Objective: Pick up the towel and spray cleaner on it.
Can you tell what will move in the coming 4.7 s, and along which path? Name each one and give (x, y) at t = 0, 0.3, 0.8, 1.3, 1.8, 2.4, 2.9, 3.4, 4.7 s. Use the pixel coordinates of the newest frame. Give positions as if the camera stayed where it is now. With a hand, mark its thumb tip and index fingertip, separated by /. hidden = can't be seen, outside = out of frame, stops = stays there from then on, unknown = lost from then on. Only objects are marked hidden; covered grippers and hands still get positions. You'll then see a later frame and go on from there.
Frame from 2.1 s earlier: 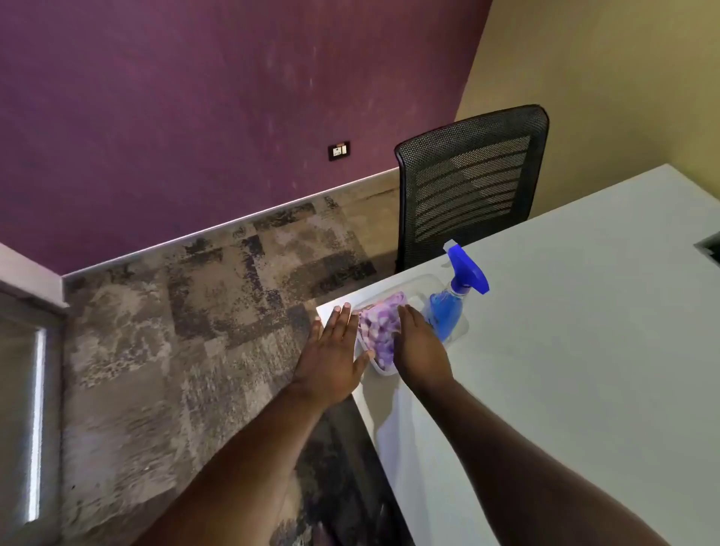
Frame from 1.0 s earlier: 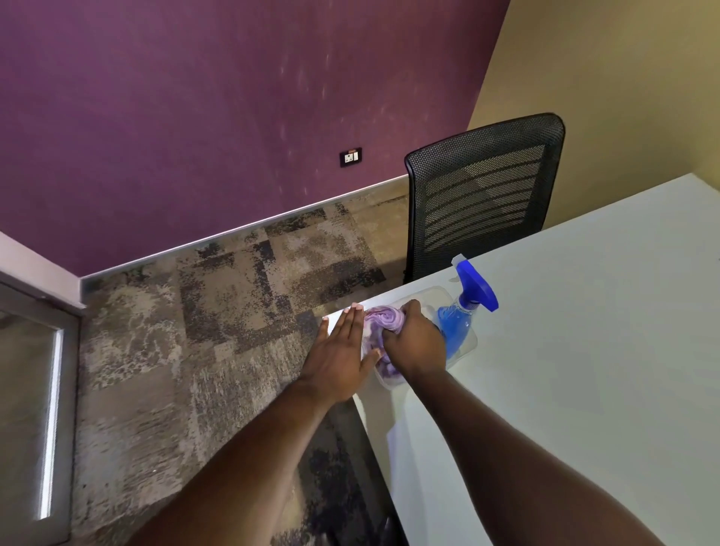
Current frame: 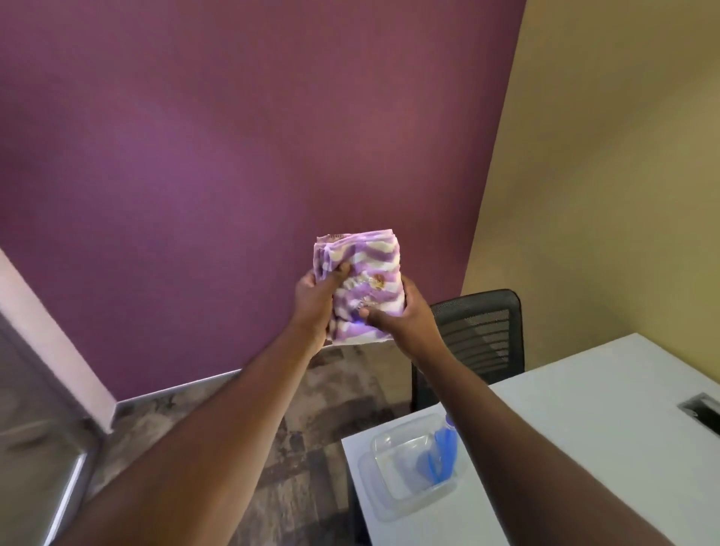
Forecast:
purple and white zigzag towel: (360, 286) (358, 267) (372, 308) (378, 363) (375, 370) (363, 303) (338, 161) (305, 100) (293, 110)
blue spray bottle: (444, 448) (444, 448) (444, 448) (444, 448) (444, 437) (434, 380) (414, 276) (383, 223) (375, 219)
left hand: (352, 267)/(350, 266) (357, 253)/(351, 253) (367, 297)/(360, 294) (374, 349)/(366, 350) (370, 358)/(364, 359) (358, 283)/(351, 283) (331, 132)/(326, 139) (294, 62)/(297, 81) (281, 72)/(281, 88)
right hand: (360, 313)/(380, 281) (356, 302)/(376, 257) (415, 362)/(441, 335) (434, 424)/(465, 404) (431, 412)/(445, 402) (418, 334)/(425, 333) (387, 167)/(404, 213) (326, 46)/(346, 97) (338, 52)/(352, 117)

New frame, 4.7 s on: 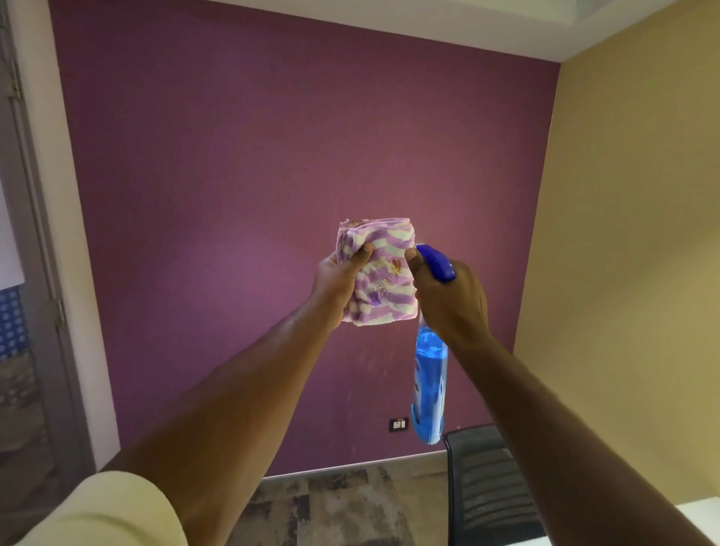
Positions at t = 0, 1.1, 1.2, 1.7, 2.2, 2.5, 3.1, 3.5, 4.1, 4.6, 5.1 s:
purple and white zigzag towel: (378, 271) (382, 268) (383, 267) (382, 269) (391, 275) (400, 290) (407, 356) (403, 401) (400, 430) (397, 417) (381, 371)
blue spray bottle: (431, 349) (438, 409) (435, 420) (442, 424) (455, 399) (442, 402) (469, 491) (476, 537) outside outside outside
left hand: (372, 248)/(368, 254) (379, 247)/(374, 252) (380, 246)/(375, 251) (376, 247)/(372, 253) (386, 254)/(382, 259) (397, 272)/(395, 277) (401, 344)/(397, 345) (398, 388)/(391, 390) (396, 417)/(391, 418) (393, 402)/(388, 402) (370, 353)/(368, 354)
right hand: (414, 251)/(417, 281) (399, 304)/(412, 334) (392, 313)/(408, 342) (414, 315)/(422, 343) (422, 299)/(429, 324) (408, 312)/(418, 337) (449, 427)/(456, 450) (461, 501)/(469, 500) outside/(480, 534) (487, 518)/(500, 505) (395, 368)/(397, 357)

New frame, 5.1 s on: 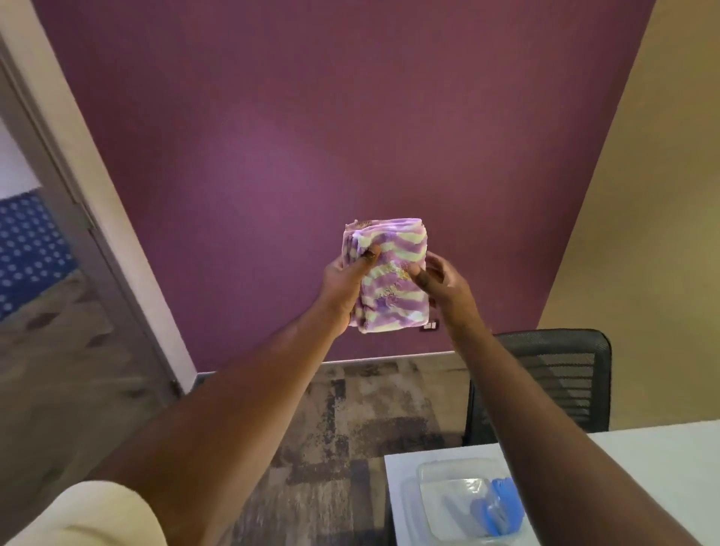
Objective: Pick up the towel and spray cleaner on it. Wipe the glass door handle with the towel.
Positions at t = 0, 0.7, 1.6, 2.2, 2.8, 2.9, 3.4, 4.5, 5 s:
purple and white zigzag towel: (388, 275) (178, 209) outside outside outside outside outside outside outside
left hand: (376, 252)/(375, 255) (137, 164)/(160, 183) outside outside outside outside outside outside outside
right hand: (403, 270)/(410, 258) (172, 197)/(178, 190) outside outside outside outside outside outside outside

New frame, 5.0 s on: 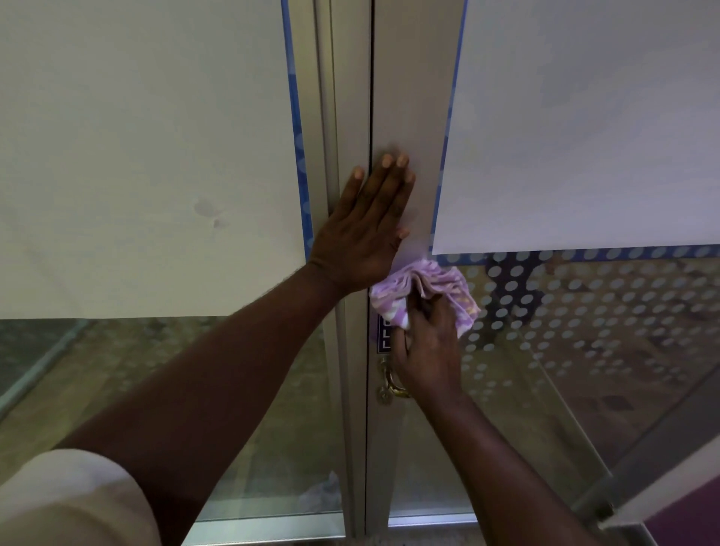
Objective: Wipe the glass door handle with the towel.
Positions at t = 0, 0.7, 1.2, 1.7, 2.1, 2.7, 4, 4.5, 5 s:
purple and white zigzag towel: (425, 296) (408, 328) (414, 327) (397, 352) (400, 299) (400, 358) (426, 386) (446, 374) (446, 388)
right hand: (403, 327)/(409, 300) (420, 351)/(405, 336) (407, 363)/(407, 332) (384, 375)/(378, 348) (386, 321)/(384, 293) (383, 380)/(376, 368) (438, 443)/(406, 391) (453, 421)/(448, 370) (436, 417)/(445, 388)

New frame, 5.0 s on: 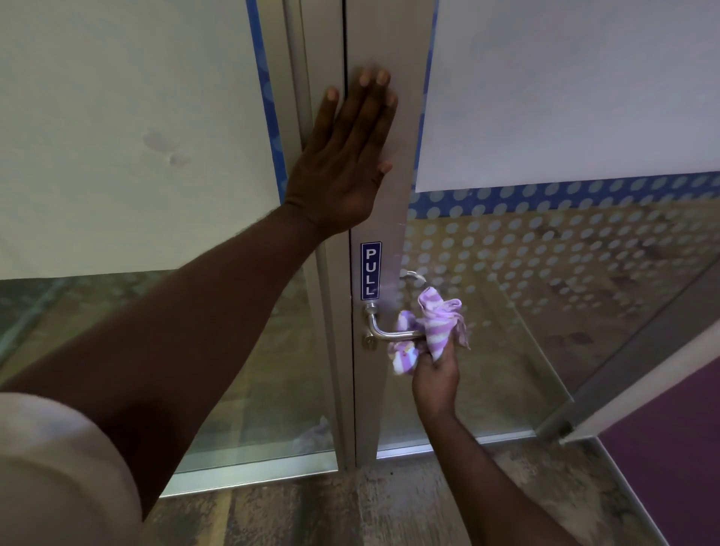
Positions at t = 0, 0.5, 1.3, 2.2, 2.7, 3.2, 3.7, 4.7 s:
purple and white zigzag towel: (431, 329) (414, 315) (430, 170) (449, 179) (451, 193) (449, 286) (438, 279) (475, 282)
left hand: (379, 149)/(372, 89) (384, 176)/(375, 112) (432, 162)/(399, 105) (447, 166)/(425, 124) (370, 196)/(357, 137) (451, 230)/(448, 211) (430, 251)/(413, 182) (423, 252)/(424, 204)
right hand: (422, 356)/(430, 329) (423, 341)/(431, 300) (469, 144)/(459, 143) (443, 214)/(438, 190) (563, 191)/(554, 162) (526, 178)/(475, 187) (477, 261)/(491, 215) (470, 281)/(463, 276)

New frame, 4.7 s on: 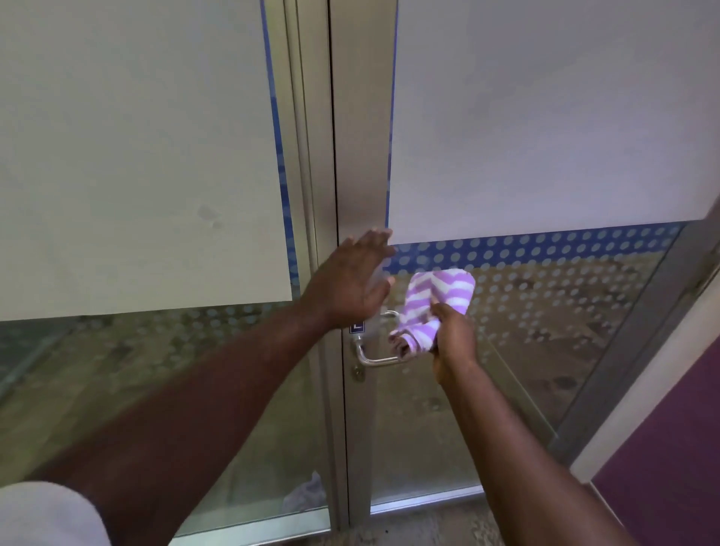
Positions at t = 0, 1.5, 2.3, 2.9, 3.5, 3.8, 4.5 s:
purple and white zigzag towel: (434, 310) (365, 303) (359, 338) (365, 355) (400, 351) (372, 357) (413, 350)
left hand: (390, 284)/(391, 251) (340, 190)/(341, 154) stops
right hand: (430, 309)/(425, 306) (364, 319)/(357, 292) (358, 356)/(351, 336) (361, 383)/(350, 364) (399, 383)/(388, 351) (361, 394)/(353, 358) (403, 360)/(402, 347)

